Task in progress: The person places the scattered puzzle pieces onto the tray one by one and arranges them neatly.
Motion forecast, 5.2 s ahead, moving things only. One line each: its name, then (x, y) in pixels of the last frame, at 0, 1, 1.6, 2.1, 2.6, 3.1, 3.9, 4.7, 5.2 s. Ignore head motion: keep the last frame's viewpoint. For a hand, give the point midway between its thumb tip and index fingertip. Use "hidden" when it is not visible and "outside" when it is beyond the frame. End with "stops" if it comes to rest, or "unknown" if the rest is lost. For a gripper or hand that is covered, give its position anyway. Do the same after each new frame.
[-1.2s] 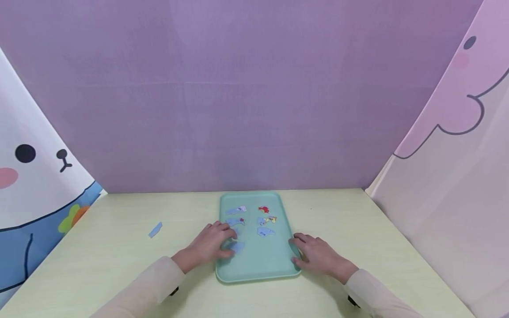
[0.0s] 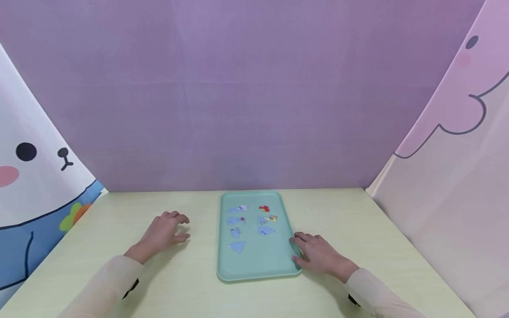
narrow light blue puzzle piece: (156, 228) (156, 228) (157, 228) (158, 226) (163, 227) (175, 227) (202, 234) (226, 240) (243, 246)
left hand: (186, 230) (156, 227) (155, 229) (155, 229) (160, 229) (171, 229) (198, 235) (223, 243) (239, 248)

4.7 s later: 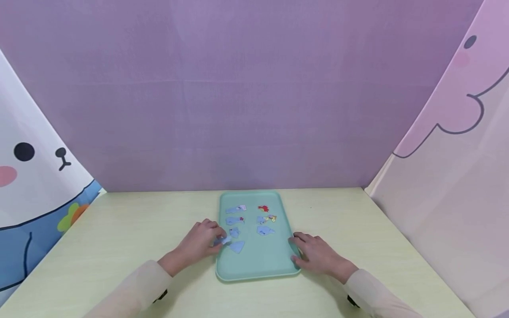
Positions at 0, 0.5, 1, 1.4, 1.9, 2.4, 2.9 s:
narrow light blue puzzle piece: (225, 240) (242, 246) (256, 247) (265, 245) (269, 241) (269, 243) hidden
left hand: (222, 243) (238, 248) (253, 248) (262, 246) (266, 243) (268, 245) unknown

